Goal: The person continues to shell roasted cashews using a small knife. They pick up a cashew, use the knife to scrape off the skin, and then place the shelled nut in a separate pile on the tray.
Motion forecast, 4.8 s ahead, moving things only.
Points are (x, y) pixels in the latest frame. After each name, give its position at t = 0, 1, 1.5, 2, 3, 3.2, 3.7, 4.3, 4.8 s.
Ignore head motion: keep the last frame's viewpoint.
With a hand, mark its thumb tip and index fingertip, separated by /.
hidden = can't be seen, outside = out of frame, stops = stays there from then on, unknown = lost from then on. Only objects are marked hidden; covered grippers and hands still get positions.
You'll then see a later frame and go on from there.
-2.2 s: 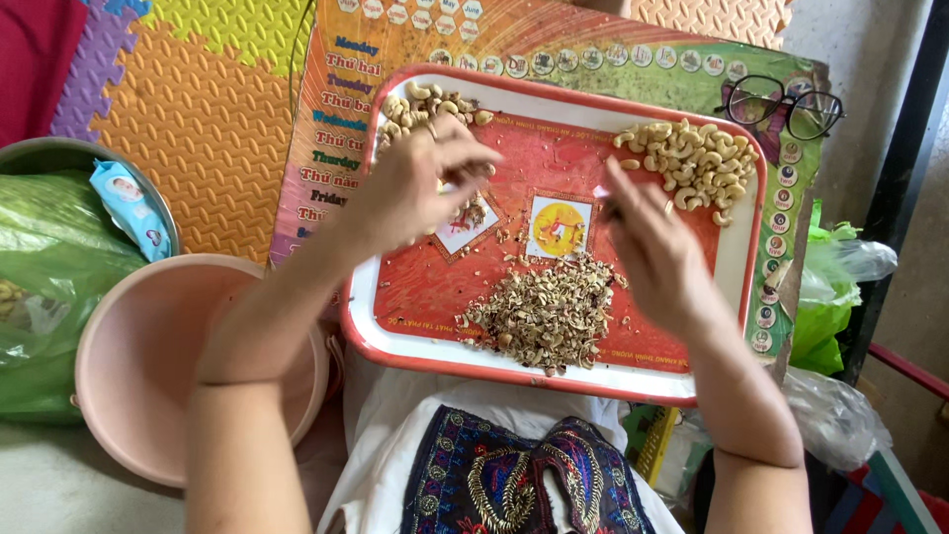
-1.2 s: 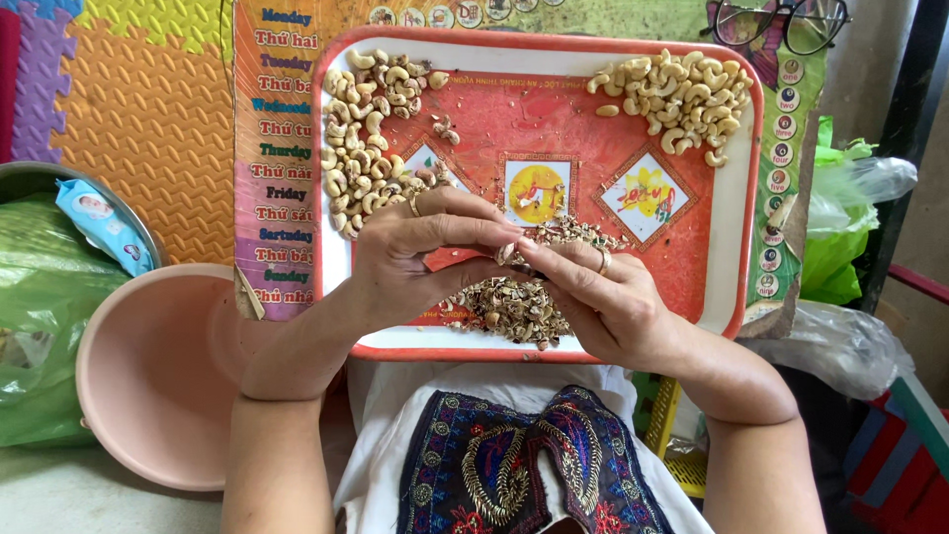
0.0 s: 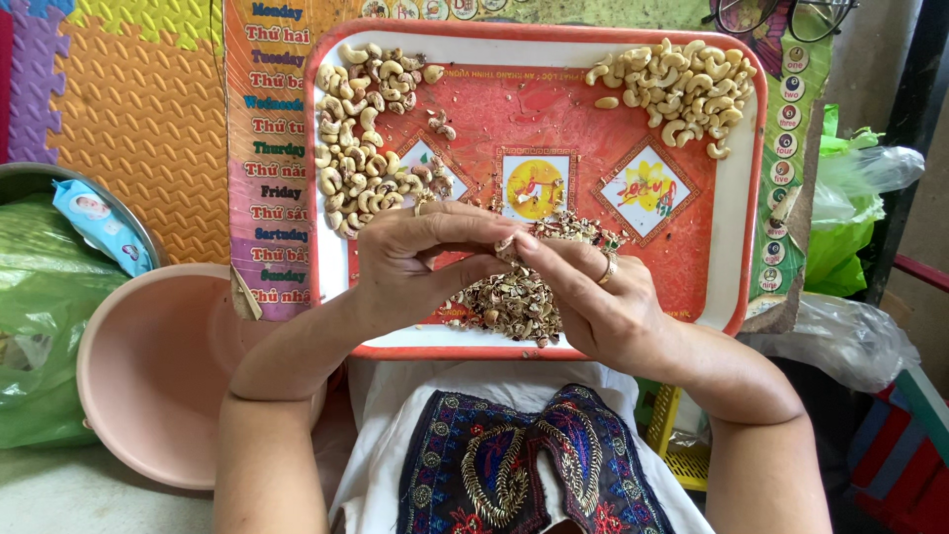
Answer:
cashew nut: (506, 246) (509, 233) (514, 229) (504, 224) (508, 237) (512, 238) (510, 234) (507, 227) (517, 225)
small dark-handled knife: hidden hidden hidden (545, 255) hidden hidden hidden hidden (561, 229)
left hand: (507, 273)/(510, 238) (511, 260)/(518, 222) (519, 261)/(521, 221) (504, 261)/(502, 212) (508, 270)/(510, 222) (507, 264)/(516, 215) (503, 258)/(524, 210) (511, 247)/(516, 215) (513, 247)/(520, 215)
right hand: (563, 273)/(517, 250) (561, 265)/(520, 233) (564, 253)/(523, 222) (559, 260)/(533, 225) (559, 264)/(525, 238) (566, 265)/(528, 243) (571, 261)/(528, 236) (554, 245)/(522, 215) (554, 240)/(538, 212)

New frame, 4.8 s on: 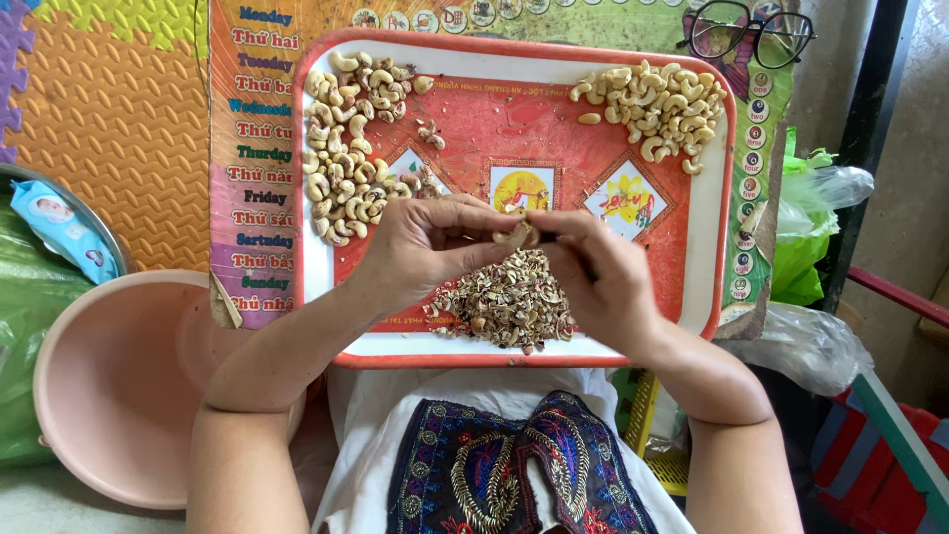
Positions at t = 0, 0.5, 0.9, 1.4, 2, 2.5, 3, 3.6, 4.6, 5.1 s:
cashew nut: (513, 236) (507, 234) (496, 239) (497, 235) (501, 270) (496, 272) (496, 263) (499, 250) (506, 245) (513, 250)
small dark-handled knife: (555, 240) (535, 254) hidden hidden hidden hidden hidden hidden hidden hidden
left hand: (509, 257)/(516, 226) (501, 257)/(506, 227) (495, 260)/(486, 240) (493, 258)/(492, 241) (496, 269)/(509, 251) (493, 267)/(505, 250) (492, 263)/(503, 248) (494, 246)/(505, 229) (495, 242)/(506, 225) (501, 251)/(511, 232)
right hand: (548, 251)/(533, 224) (553, 268)/(529, 233) (543, 268)/(521, 234) (553, 254)/(528, 220) (548, 293)/(518, 276) (545, 298)/(515, 278) (542, 281)/(505, 267) (540, 265)/(506, 248) (548, 262)/(510, 240) (554, 253)/(525, 232)

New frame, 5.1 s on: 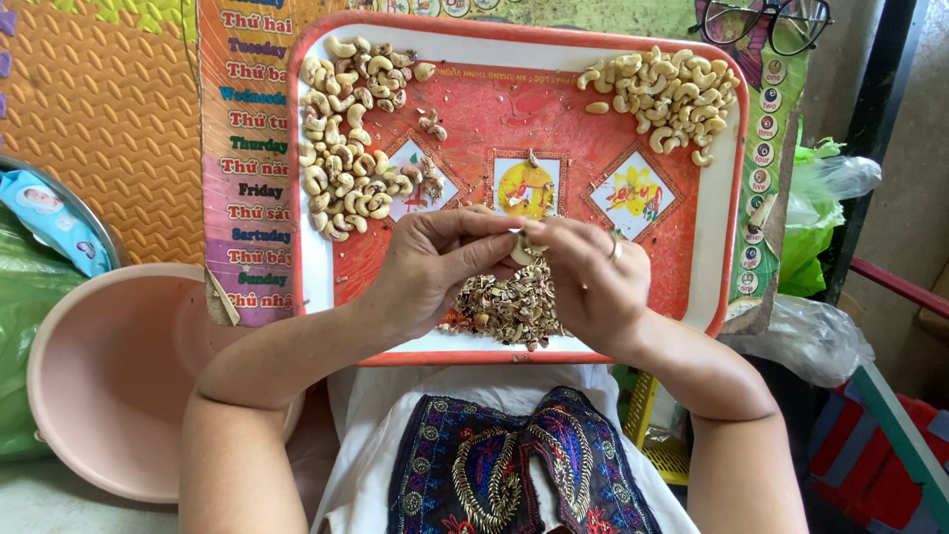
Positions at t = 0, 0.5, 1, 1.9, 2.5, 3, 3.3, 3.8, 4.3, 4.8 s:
cashew nut: (520, 249) (495, 234) (509, 257) (512, 263) (507, 270) (512, 268) (513, 264) stops
left hand: (508, 250)/(519, 230) (485, 241)/(494, 213) (500, 269)/(510, 260) (494, 271)/(513, 263) (481, 273)/(500, 268) (500, 278)/(510, 277) (499, 273)/(510, 269) (492, 266)/(506, 255) (497, 268)/(508, 252) (498, 266)/(512, 249)
right hand: (563, 252)/(534, 231) (560, 279)/(537, 236) (548, 291)/(520, 265) (546, 289)/(520, 271) (554, 297)/(529, 278) (546, 297)/(516, 279) (546, 292)/(518, 278) (546, 285)/(514, 264) (558, 285)/(521, 263) (569, 268)/(547, 231)

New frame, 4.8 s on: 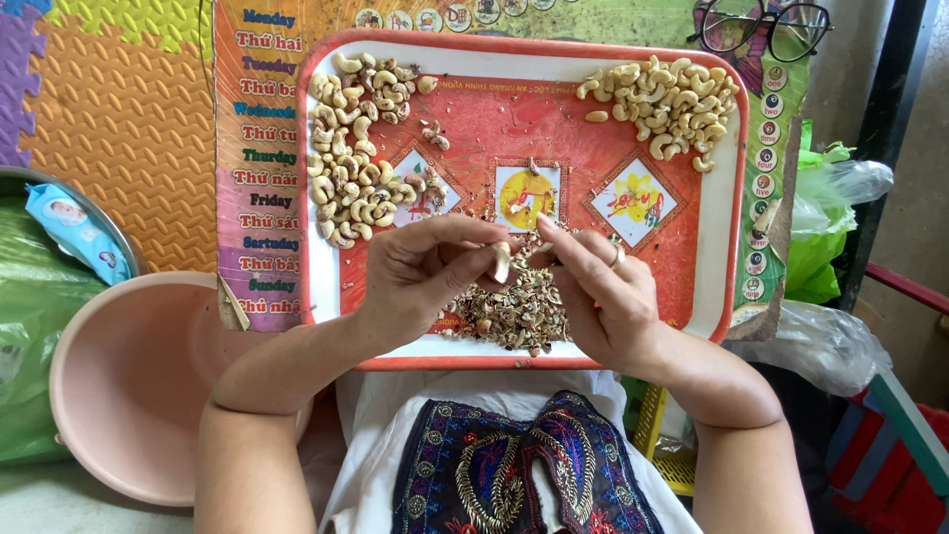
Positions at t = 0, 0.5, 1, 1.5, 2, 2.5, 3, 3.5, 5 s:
small dark-handled knife: (543, 252) (532, 265) (522, 277) hidden hidden hidden hidden (551, 264) hidden
left hand: (491, 268)/(504, 251) (489, 279)/(492, 272) (492, 276)/(495, 270) (489, 273)/(494, 271) (488, 268)/(496, 262) (496, 265)/(509, 255) (499, 268)/(507, 254) (500, 271)/(511, 251) (514, 295)/(520, 247)
right hand: (561, 269)/(537, 233) (541, 292)/(507, 270) (544, 289)/(509, 269) (544, 290)/(506, 272) (551, 287)/(513, 271) (557, 289)/(517, 270) (548, 283)/(512, 265) (559, 281)/(537, 246) (559, 279)/(527, 257)

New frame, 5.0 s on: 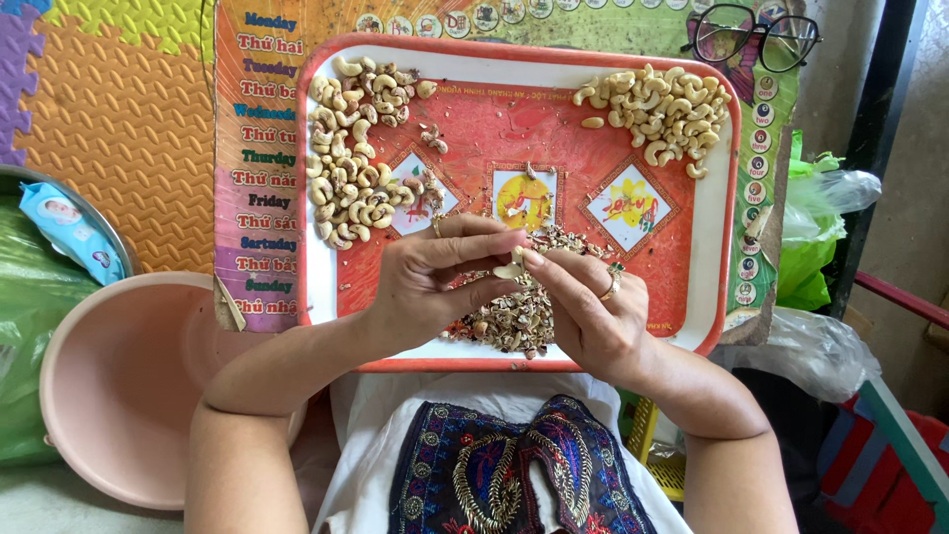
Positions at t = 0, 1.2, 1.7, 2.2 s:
cashew nut: (510, 267) (506, 258) (700, 83) hidden
small dark-handled knife: hidden (568, 261) (717, 107) (718, 119)
left hand: (512, 296)/(518, 249) (490, 266)/(511, 252) (495, 219)/(510, 186) (487, 258)/(545, 251)
right hand: (556, 280)/(525, 259) (570, 284)/(552, 238) (698, 105)/(705, 102) (697, 114)/(702, 99)

